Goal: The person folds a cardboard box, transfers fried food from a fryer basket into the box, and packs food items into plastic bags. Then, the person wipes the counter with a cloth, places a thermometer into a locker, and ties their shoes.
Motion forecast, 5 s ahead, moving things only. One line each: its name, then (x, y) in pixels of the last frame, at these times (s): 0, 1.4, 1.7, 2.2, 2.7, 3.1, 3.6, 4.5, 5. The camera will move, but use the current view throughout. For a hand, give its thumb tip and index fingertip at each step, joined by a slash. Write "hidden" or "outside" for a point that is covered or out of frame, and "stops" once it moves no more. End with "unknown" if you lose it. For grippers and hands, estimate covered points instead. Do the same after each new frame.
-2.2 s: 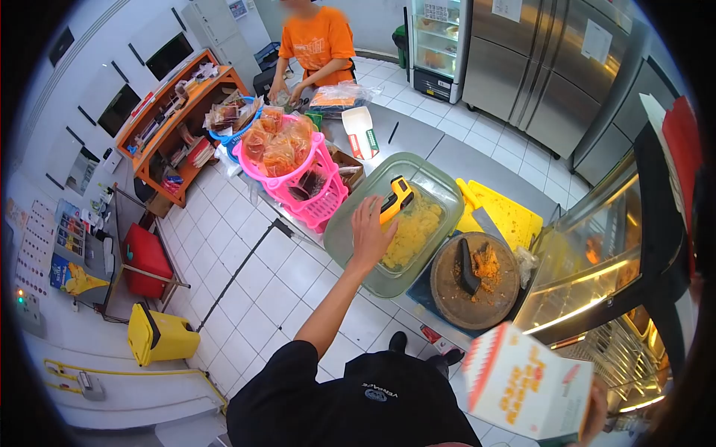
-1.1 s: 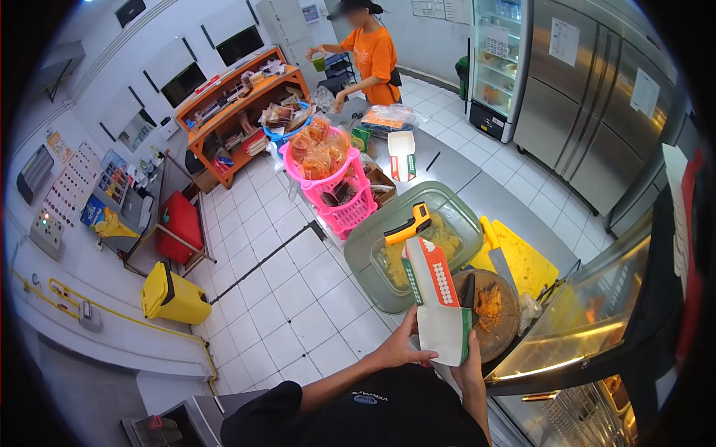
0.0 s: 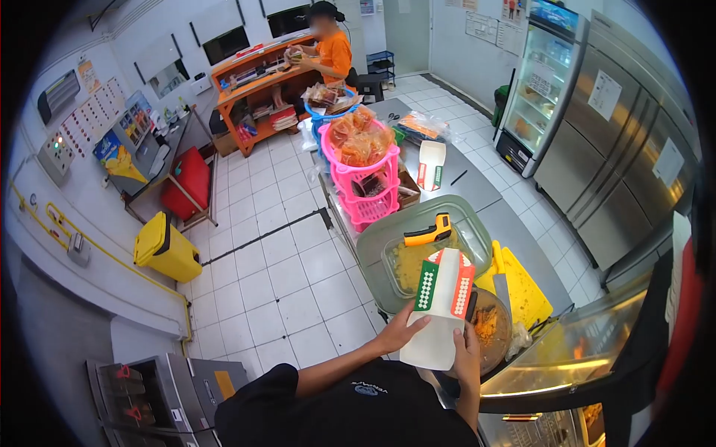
white cardboard food box with green and orange sides: (439, 311) (411, 297) (403, 296) (389, 297) (374, 299) (352, 302) (338, 302) stops
left hand: (429, 317)/(429, 306) (387, 308)/(392, 301) (379, 309)/(385, 301) (367, 310)/(373, 301) (351, 313)/(359, 305) (333, 317)/(340, 307) (321, 316)/(328, 306) stops
right hand: (456, 330)/(457, 319) (440, 313)/(436, 305) (434, 312)/(428, 305) (417, 312)/(414, 303) (403, 312)/(400, 304) (379, 313)/(377, 305) (360, 314)/(360, 304) (368, 313)/(371, 304) (368, 314)/(370, 306)

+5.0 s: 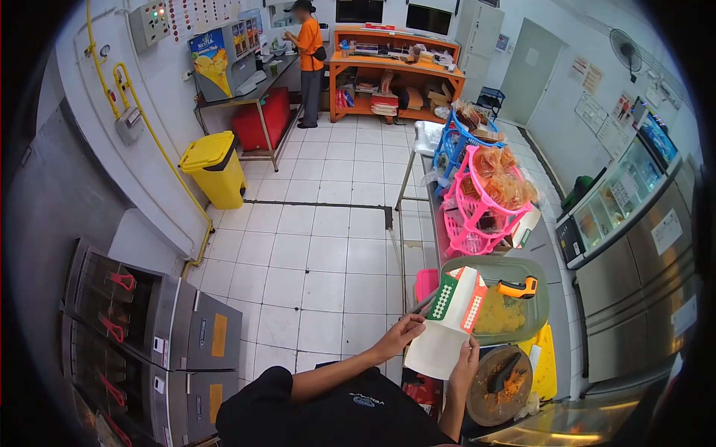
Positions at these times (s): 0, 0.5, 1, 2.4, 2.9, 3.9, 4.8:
white cardboard food box with green and orange sides: (446, 323) (445, 323) (444, 323) (449, 318) (441, 329) (373, 386) (185, 400)
left hand: (423, 327)/(425, 321) (418, 326)/(423, 320) (418, 327)/(424, 320) (414, 330)/(419, 325) (409, 340)/(413, 332) (360, 409)/(355, 407) (180, 403)/(190, 407)
right hand: (467, 344)/(465, 336) (468, 346)/(463, 337) (466, 347)/(462, 337) (462, 352)/(464, 341) (456, 362)/(458, 350) (405, 390)/(402, 387) (165, 361)/(158, 351)

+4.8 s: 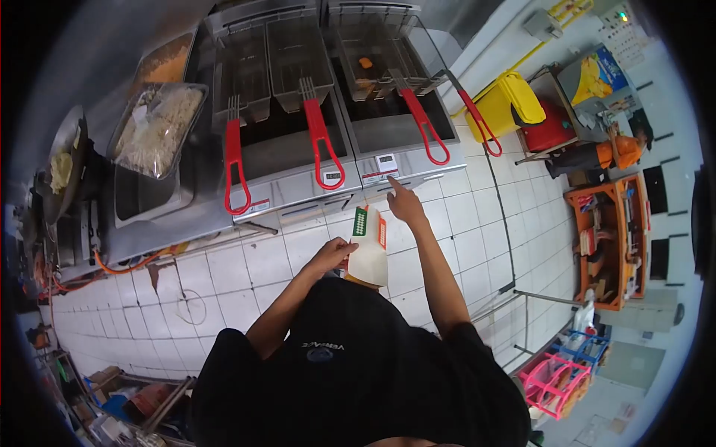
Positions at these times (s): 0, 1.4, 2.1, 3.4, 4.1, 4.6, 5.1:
white cardboard food box with green and orange sides: (366, 248) (367, 229) stops
wire fryer basket with red handle: (375, 65) (375, 65) (375, 65) (379, 68) (395, 48) (411, 4) (391, 55)
left hand: (360, 245)/(352, 251) (353, 226)/(348, 234) (354, 227)/(349, 235) (350, 219)/(345, 225) (356, 222)/(350, 228) (353, 226)/(352, 228) (354, 227)/(355, 231)
right hand: (392, 196)/(392, 177) (383, 182)/(385, 164) (387, 178)/(387, 165) (405, 130)/(405, 143) (428, 124)/(425, 137) (427, 109)/(423, 122) (410, 142)/(411, 159)

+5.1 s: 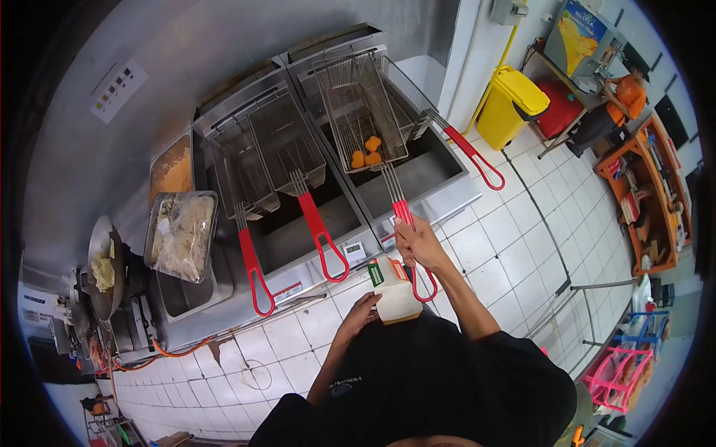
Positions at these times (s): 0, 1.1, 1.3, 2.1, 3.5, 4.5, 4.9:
white cardboard food box with green and orange sides: (393, 291) (384, 303) (386, 304) (393, 299) hidden (382, 287) (389, 279)
wire fryer basket with red handle: (364, 121) (367, 149) (372, 161) (375, 161) (385, 80) (388, 92) (385, 91)
left hand: (379, 294)/(383, 296) (368, 310)/(376, 306) stops
right hand: (398, 217)/(404, 232) (414, 236)/(419, 247) (418, 239)/(422, 251) (422, 246)/(414, 244) (459, 167)/(458, 184) (436, 162)/(437, 176) (437, 163)/(438, 176)

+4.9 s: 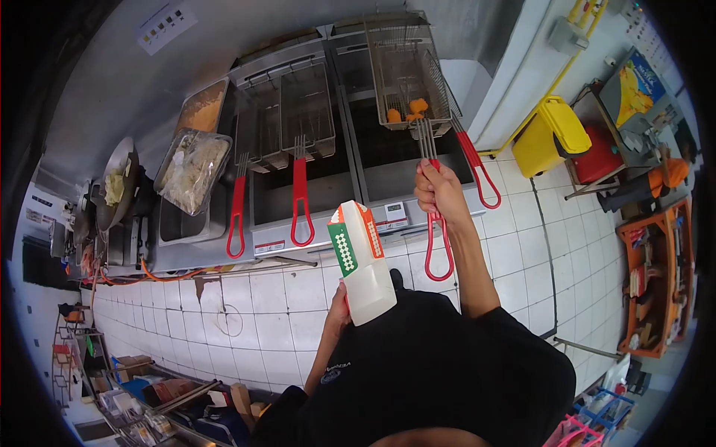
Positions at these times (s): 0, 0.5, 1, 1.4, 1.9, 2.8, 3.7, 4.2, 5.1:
white cardboard food box with green and orange sides: (361, 263) (354, 177) (362, 112) (357, 114) (364, 120) (356, 212) (353, 239) (438, 289) (579, 367)
wire fryer basket with red handle: (407, 80) (409, 32) (356, 38) (338, 41) (338, 42) (394, 49) (393, 86) (444, 132) hidden
left hand: (338, 278)/(358, 274) (339, 194)/(360, 171) (348, 121)/(366, 101) (341, 127)/(364, 104) (340, 132)/(367, 111) (328, 229)/(361, 210) (307, 254)/(369, 239) (408, 273)/(448, 304) (583, 355)/(576, 373)
right hand: (425, 159)/(423, 172) (447, 176)/(449, 192) (440, 212)/(449, 212) (437, 208)/(446, 207) (432, 207)/(443, 207) (440, 152)/(439, 165) (394, 148)/(387, 155) (437, 364)/(435, 365) (534, 393)/(530, 391)

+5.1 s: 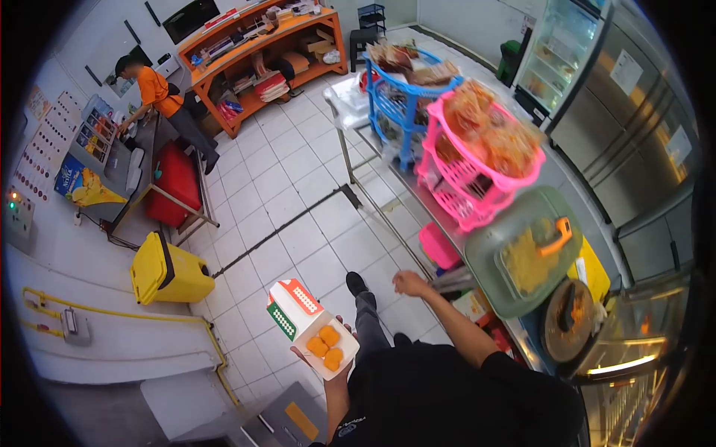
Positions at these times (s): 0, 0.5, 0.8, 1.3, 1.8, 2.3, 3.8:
white cardboard food box with green and orange sides: (312, 329) (260, 143) (272, 107) (273, 57) (333, 26) (401, 20) (519, 50)
left hand: (290, 349)/(325, 318) (238, 157)/(271, 144) (251, 111)/(281, 108) (259, 57)/(281, 57) (322, 22)/(338, 30) (394, 13)/(405, 24) (521, 44)/(518, 55)
right hand: (395, 281)/(396, 283) (354, 193)/(356, 196) (317, 136)/(318, 140) (308, 69)/(308, 72) (376, 42)/(376, 45) (431, 91)/(445, 93) (426, 61)/(428, 64)

